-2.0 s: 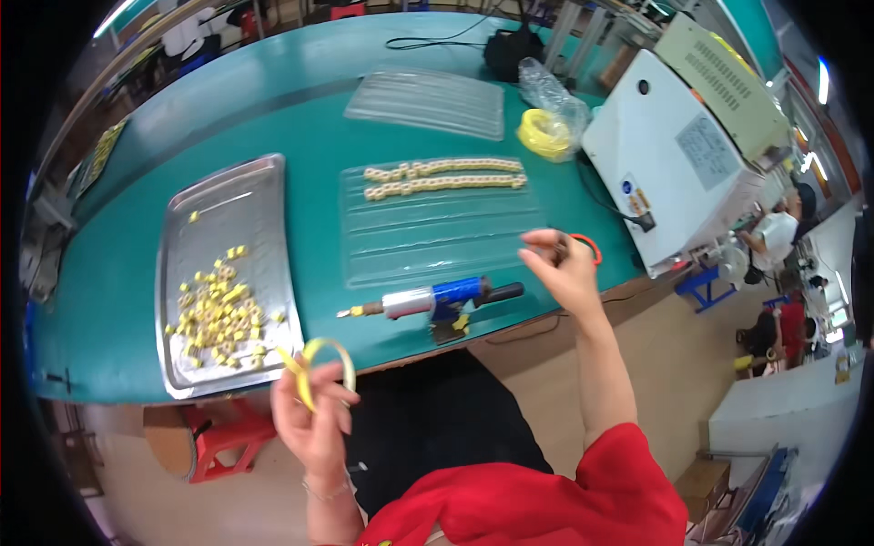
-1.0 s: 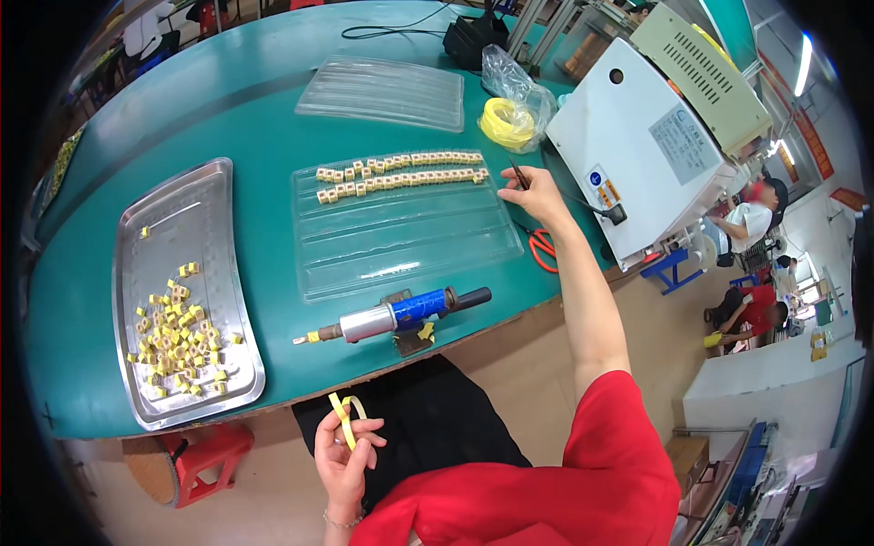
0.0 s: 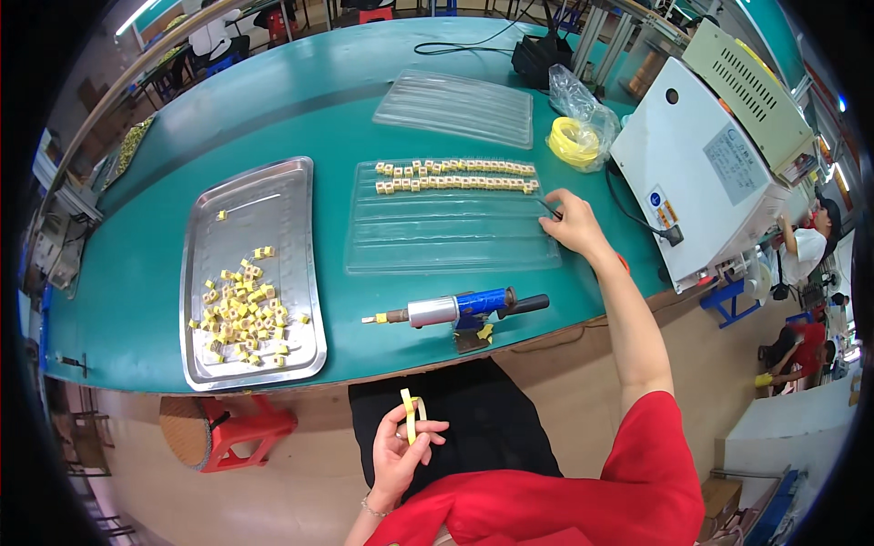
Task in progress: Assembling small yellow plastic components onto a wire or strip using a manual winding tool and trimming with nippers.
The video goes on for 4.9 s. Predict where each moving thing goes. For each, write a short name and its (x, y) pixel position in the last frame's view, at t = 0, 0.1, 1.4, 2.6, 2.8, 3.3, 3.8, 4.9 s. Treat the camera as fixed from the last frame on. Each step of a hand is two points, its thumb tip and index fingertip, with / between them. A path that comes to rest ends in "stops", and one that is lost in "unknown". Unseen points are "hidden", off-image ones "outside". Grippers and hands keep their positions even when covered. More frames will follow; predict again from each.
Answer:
yellow tape roll: (412, 416) (411, 416) (380, 414) stops
dark thread nippers: (550, 209) (539, 209) (526, 155) (486, 122) (477, 114) (373, 163) hidden hidden
clear plastic tray with rows of components: (452, 216) (437, 209) (428, 209) (437, 215) (437, 215) (443, 218) (453, 223) (456, 201)
left hand: (423, 435)/(411, 403) (422, 436)/(410, 405) (396, 428)/(379, 401) (397, 427)/(383, 403) (401, 430)/(386, 406) (403, 432)/(390, 408) (395, 431)/(383, 408) (394, 416)/(389, 402)
right hand: (541, 222)/(551, 202) (529, 221)/(542, 205) (515, 174)/(520, 174) (481, 137)/(485, 138) (473, 133)/(475, 133) (376, 168)/(373, 166) (371, 166)/(365, 166) (451, 116)/(454, 112)

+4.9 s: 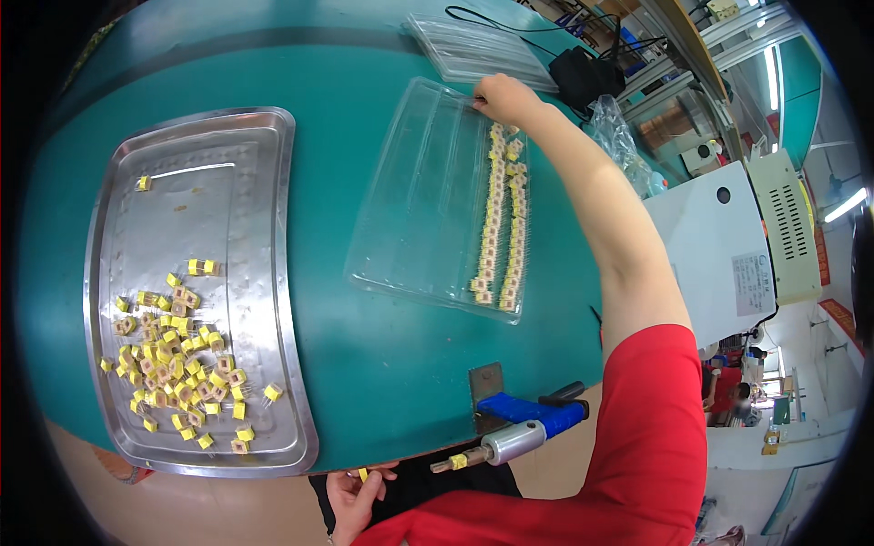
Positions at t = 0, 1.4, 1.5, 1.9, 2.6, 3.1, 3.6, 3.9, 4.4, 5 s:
yellow tape roll: (363, 475) (385, 484) (387, 485) (396, 484) (412, 485) (459, 472) (440, 486) stops
dark thread nippers: hidden (558, 223) (561, 225) (560, 237) (613, 300) (532, 463) (513, 466) (516, 467) (516, 471) (506, 466)
clear plastic tray with rows of components: (444, 202) (469, 231) (469, 236) (470, 252) (500, 324) stops
small yellow pinned component: (427, 134) (427, 134) (427, 134) (427, 134) (603, 326) (509, 488) (474, 492) (473, 495) (471, 502) (469, 502)
left hand: (375, 473)/(366, 456) (401, 499)/(387, 474) (402, 500)/(388, 474) (411, 499)/(397, 472) (426, 499)/(415, 473) (487, 497)/(469, 462) (470, 497)/(446, 470) (466, 500)/(448, 473) (458, 505)/(447, 477) (463, 505)/(453, 479)
right hand: (478, 106)/(481, 101) (569, 241)/(572, 243) (567, 245)/(570, 245) (565, 249)/(573, 243) (588, 316)/(591, 308) (512, 480)/(502, 474) (485, 485)/(476, 475) (488, 486)/(481, 479) (484, 498)/(483, 487) (475, 496)/(473, 481)

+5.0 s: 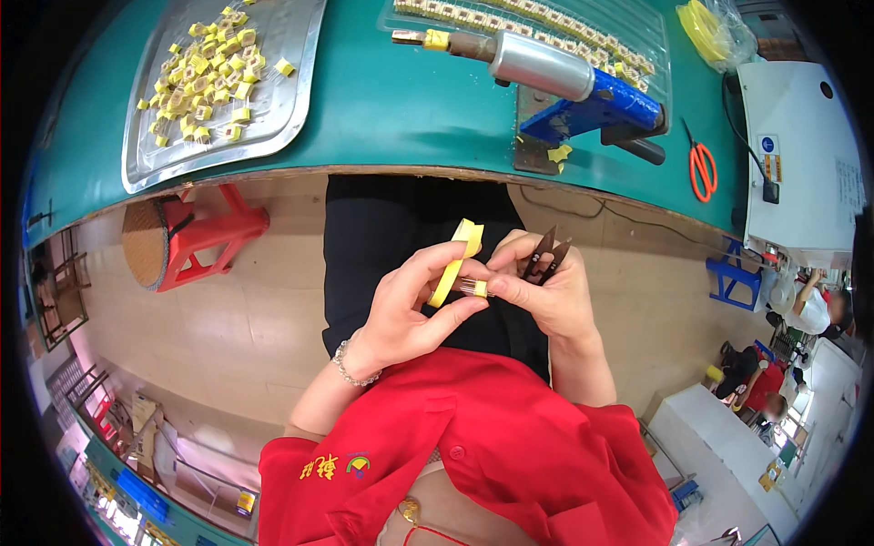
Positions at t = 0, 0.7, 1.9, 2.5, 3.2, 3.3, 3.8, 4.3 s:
yellow tape roll: (455, 262) (443, 246) (443, 249) (441, 249) (445, 264) (445, 265) (445, 268) (445, 257)
dark thread nippers: (545, 258) (539, 256) (538, 266) (533, 259) (541, 289) (541, 292) (540, 294) (550, 282)
left hand: (473, 302)/(469, 246) (464, 284)/(468, 245) (465, 288)/(465, 260) (464, 285)/(465, 256) (467, 295)/(459, 247) (467, 297)/(461, 249) (467, 298)/(462, 251) (462, 287)/(453, 242)
right hand: (492, 288)/(496, 266) (491, 280)/(491, 268) (492, 289)/(494, 287) (486, 281)/(490, 283) (493, 298)/(491, 279) (492, 302)/(491, 282) (489, 303)/(491, 286) (495, 301)/(494, 279)

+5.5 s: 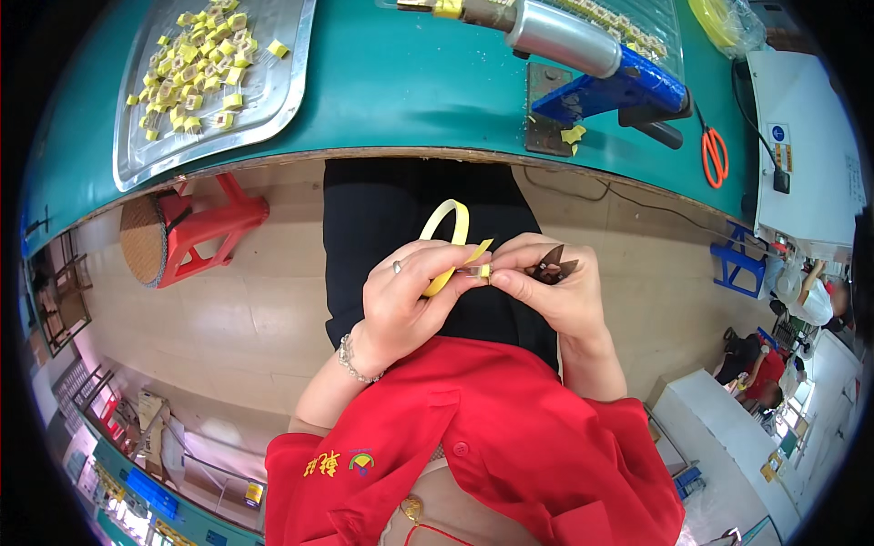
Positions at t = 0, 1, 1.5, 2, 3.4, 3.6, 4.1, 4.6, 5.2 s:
dark thread nippers: (552, 266) (559, 263) (555, 279) (550, 255) (539, 243) stops
small yellow pinned component: (483, 272) (476, 263) (474, 257) (490, 263) (490, 274) (491, 279) stops
left hand: (475, 275)/(467, 251) (467, 273)/(448, 230) (470, 269)/(448, 217) (480, 290)/(453, 220) (471, 276)/(465, 244) (473, 279)/(465, 249) (480, 286)/(473, 256) (475, 280)/(467, 245) (476, 283)/(471, 251)

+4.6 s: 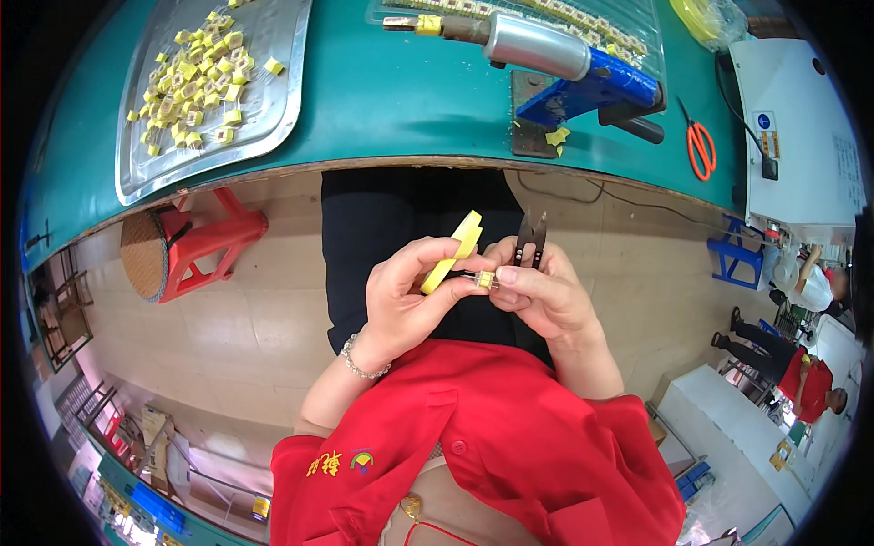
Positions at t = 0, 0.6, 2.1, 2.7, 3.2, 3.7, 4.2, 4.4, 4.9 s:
yellow tape roll: (452, 251) (456, 251) (453, 246) (453, 246) (448, 249) (448, 241) (305, 59) (340, 38) (317, 47)
dark thread nippers: (530, 242) (529, 242) (549, 250) (545, 249) (544, 254) (542, 248) (545, 245) (547, 238) (553, 238)
small yellow pinned component: (485, 278) (489, 283) (490, 277) (489, 276) (486, 275) (489, 267) (332, 47) (376, 28) (405, 24)
left hand: (470, 282)/(460, 248) (471, 284)/(464, 254) (474, 276)/(465, 245) (475, 278)/(464, 243) (473, 276)/(465, 249) (477, 275)/(467, 244) (345, 83)/(299, 41) (383, 66)/(352, 19) (369, 81)/(320, 26)
right hand: (506, 272)/(489, 269) (504, 275)/(492, 271) (499, 284)/(494, 264) (500, 285)/(491, 262) (489, 282)/(489, 261) (494, 273)/(486, 258) (500, 255)/(491, 239) (504, 248)/(495, 237) (503, 247)/(497, 236)

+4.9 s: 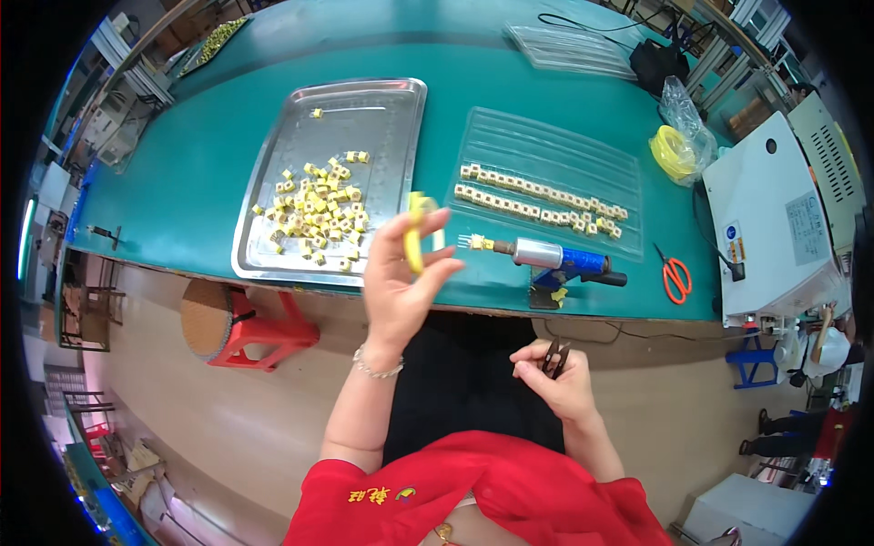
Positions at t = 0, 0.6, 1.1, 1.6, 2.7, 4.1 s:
yellow tape roll: (422, 232) (488, 355) (477, 304) (472, 299) (476, 276) (469, 271)
dark thread nippers: (554, 359) (555, 320) (545, 203) (524, 195) (658, 322) (538, 230)
winding tool's black crank handle: (609, 278) (609, 278) hidden hidden (619, 312) hidden
left hand: (449, 258)/(424, 220) (492, 370)/(503, 342) (482, 331)/(485, 290) (476, 325)/(480, 285) (472, 306)/(466, 264) (481, 253)/(458, 197)
right hand: (520, 366)/(517, 359) (516, 340)/(519, 333) (501, 226)/(508, 225) (487, 228)/(496, 229) (632, 304)/(618, 303) (503, 249)/(497, 231)

